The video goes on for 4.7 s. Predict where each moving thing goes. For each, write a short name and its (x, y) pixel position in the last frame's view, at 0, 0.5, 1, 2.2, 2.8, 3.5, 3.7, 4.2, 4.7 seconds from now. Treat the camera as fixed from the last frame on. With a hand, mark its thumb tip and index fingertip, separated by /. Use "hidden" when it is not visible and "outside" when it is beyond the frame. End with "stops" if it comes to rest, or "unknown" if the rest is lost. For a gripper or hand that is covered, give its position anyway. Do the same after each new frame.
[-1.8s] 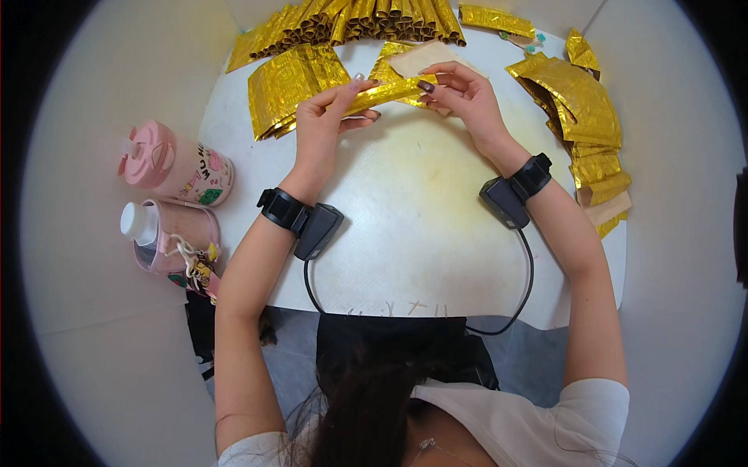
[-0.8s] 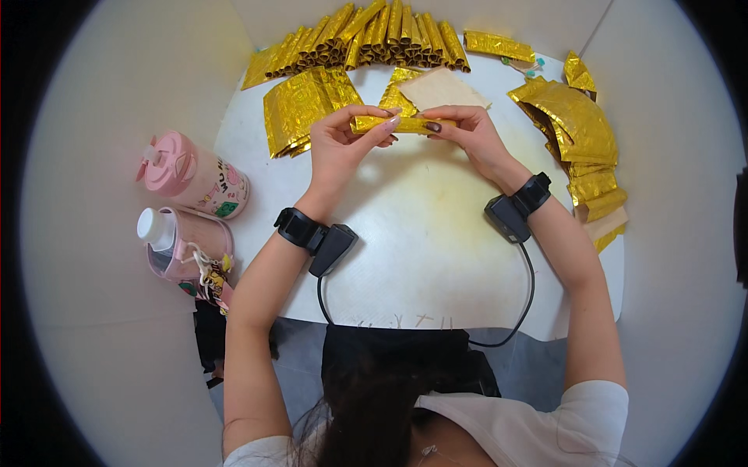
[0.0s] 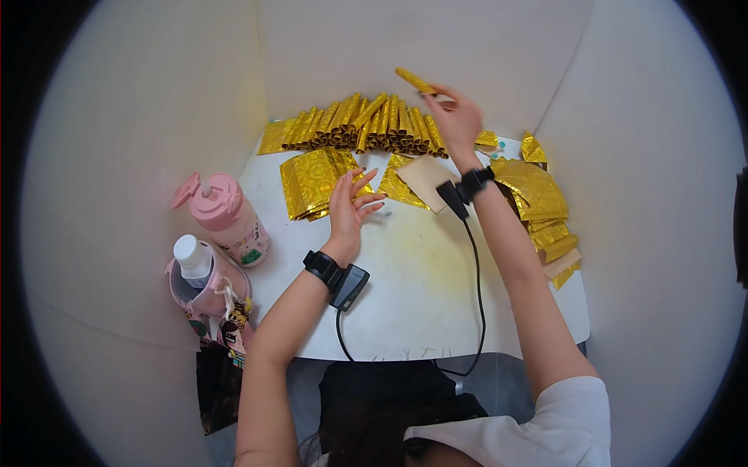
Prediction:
gold foil paper sheet with tan back: (316, 179) (316, 179) (320, 180) (388, 203) (387, 220) (385, 218) (386, 220) (377, 211) (394, 213)
left hand: (349, 174)/(363, 172) (366, 177)/(381, 180) (415, 211)/(408, 234) (361, 179)/(353, 171) (363, 194)/(369, 187) (377, 195)/(378, 186) (372, 192)/(374, 190) (355, 185)/(357, 176) (386, 205)/(385, 196)
right hand: (423, 96)/(432, 90) (381, 159)/(378, 154) (342, 209)/(317, 191) (426, 202)/(420, 197) (429, 197)/(419, 185) (427, 200)/(415, 191) (422, 203)/(413, 188) (421, 247)/(422, 173) (425, 225)/(420, 215)

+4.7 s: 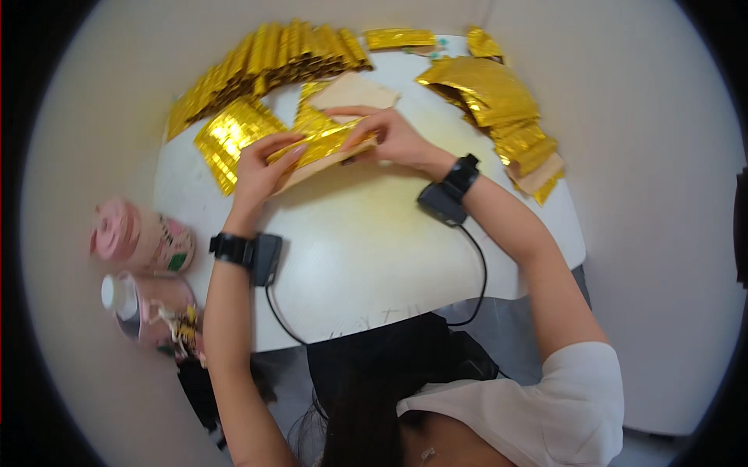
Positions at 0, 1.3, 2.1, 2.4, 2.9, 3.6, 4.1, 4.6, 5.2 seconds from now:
left hand: (305, 149)/(304, 137) (315, 151)/(311, 139) (313, 142)/(302, 125) (314, 141)/(316, 127) (323, 146)/(330, 133) (340, 158)/(329, 147) (331, 156)/(323, 143) (329, 156)/(317, 132) (336, 161)/(324, 122)
right hand: (358, 160)/(346, 149) (348, 141)/(344, 116) (349, 132)/(366, 94) (349, 127)/(366, 91) (353, 118)/(353, 88) (350, 131)/(354, 95) (349, 134)/(348, 90) (348, 171)/(333, 110) (360, 122)/(353, 97)

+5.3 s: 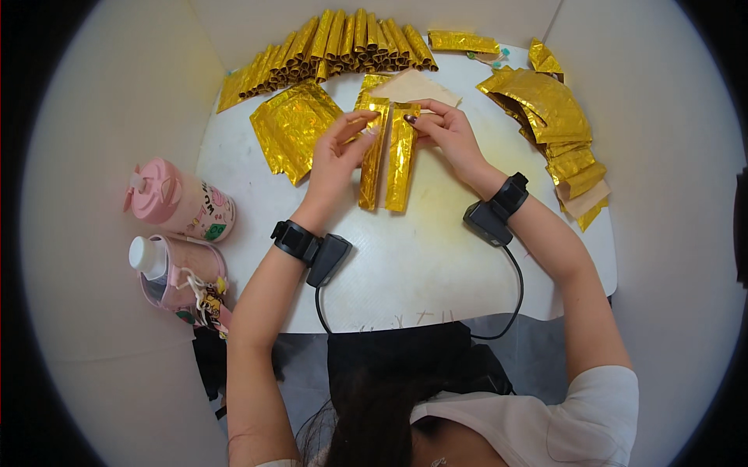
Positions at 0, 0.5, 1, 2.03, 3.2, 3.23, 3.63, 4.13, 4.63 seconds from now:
gold foil paper sheet with tan back: (387, 155) (393, 174) (382, 178) (381, 174) (359, 126) (362, 123) (367, 118) (379, 134) (377, 126)
left hand: (381, 140)/(374, 112) (370, 135)/(372, 119) (361, 127)/(364, 123) (363, 134)/(369, 126) (349, 129)/(334, 87) (350, 129)/(334, 87) (361, 132)/(328, 96) (365, 139)/(346, 101) (368, 135)/(345, 93)
right hand: (418, 120)/(408, 104) (414, 125)/(400, 117) (409, 131)/(397, 122) (401, 160)/(376, 146) (403, 143)/(396, 140) (406, 139)/(401, 134) (416, 123)/(411, 115) (412, 180)/(392, 160) (407, 153)/(413, 135)

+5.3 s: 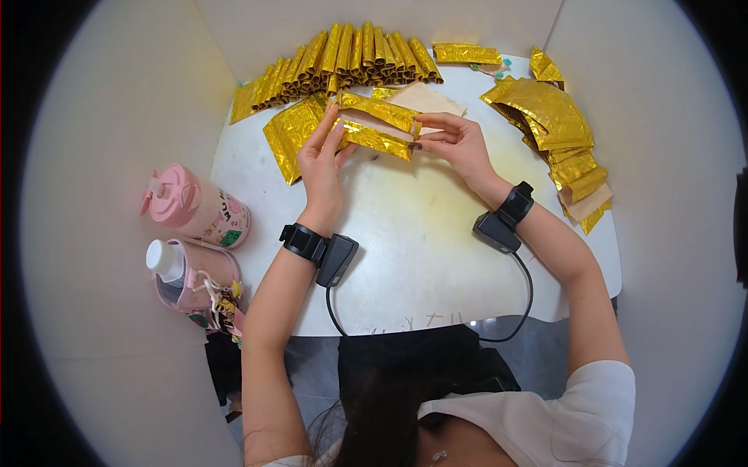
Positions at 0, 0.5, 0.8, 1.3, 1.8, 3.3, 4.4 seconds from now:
gold foil paper sheet with tan back: (376, 125) (373, 138) (388, 127) (393, 125) (390, 127) (395, 143) (402, 136)
left hand: (338, 126)/(334, 107) (324, 122)/(333, 111) (340, 129)/(343, 119) (359, 133)/(352, 113) (354, 132)/(348, 114) (350, 139)/(358, 127) (368, 152)/(361, 114)
right hand: (422, 145)/(418, 119) (419, 155)/(408, 141) (431, 127)/(436, 108) (429, 121)/(427, 102) (424, 127)/(424, 103) (438, 126)/(424, 122) (439, 123)/(434, 123)

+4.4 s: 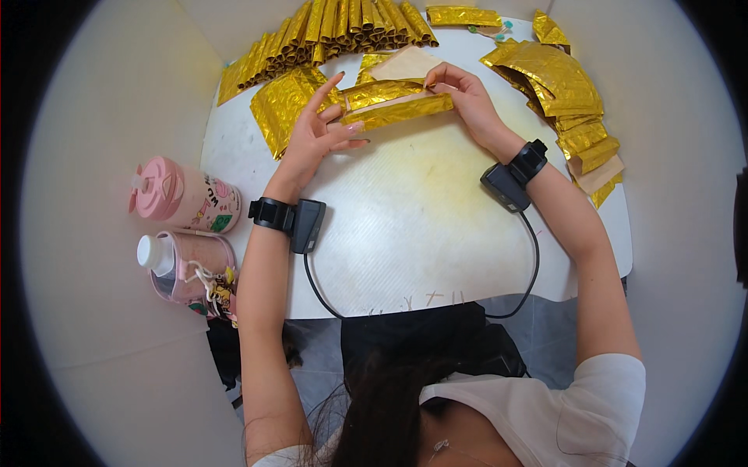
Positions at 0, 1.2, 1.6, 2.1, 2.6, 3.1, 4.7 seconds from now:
gold foil paper sheet with tan back: (395, 103) (387, 82) (396, 81) (389, 82) (386, 88) (383, 92) (374, 96)
left hand: (358, 122)/(349, 83) (351, 109)/(343, 85) (367, 116)/(350, 87) (357, 110)/(343, 89) (347, 105)/(338, 90) (335, 98)/(330, 95) (326, 94)/(330, 90)
right hand: (435, 88)/(429, 88) (437, 82)/(439, 58) (448, 79)/(446, 69) (435, 80)/(426, 68) (427, 86)/(422, 69) (435, 77)/(442, 65) (415, 86)/(408, 71)

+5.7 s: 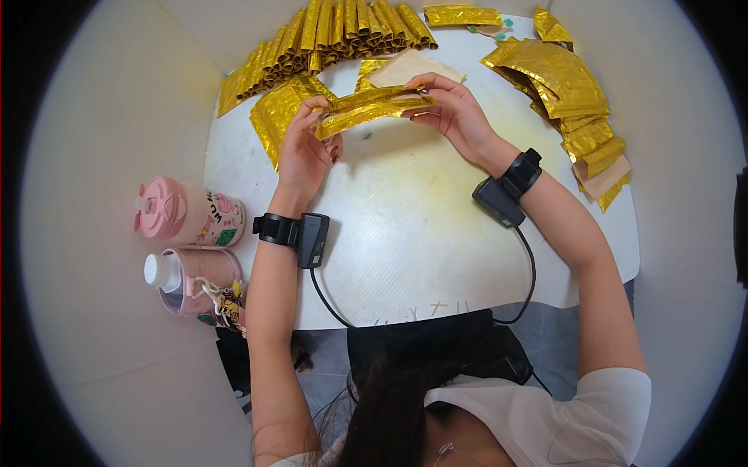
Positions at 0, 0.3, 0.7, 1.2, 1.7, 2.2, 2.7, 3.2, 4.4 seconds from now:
left hand: (321, 111)/(327, 104) (326, 115)/(331, 103) (321, 112)/(334, 100) (330, 112)/(340, 104) (331, 109)/(340, 103) (331, 109)/(340, 102) (332, 110)/(341, 100) (336, 114)/(342, 101) (334, 130)/(340, 114)
right hand: (426, 91)/(411, 88) (426, 93)/(410, 96) (415, 105)/(400, 89) (415, 105)/(424, 101) (414, 98)/(422, 96) (418, 97)/(421, 92) (418, 98)/(425, 93) (421, 92)/(424, 89) (426, 103)/(411, 92)

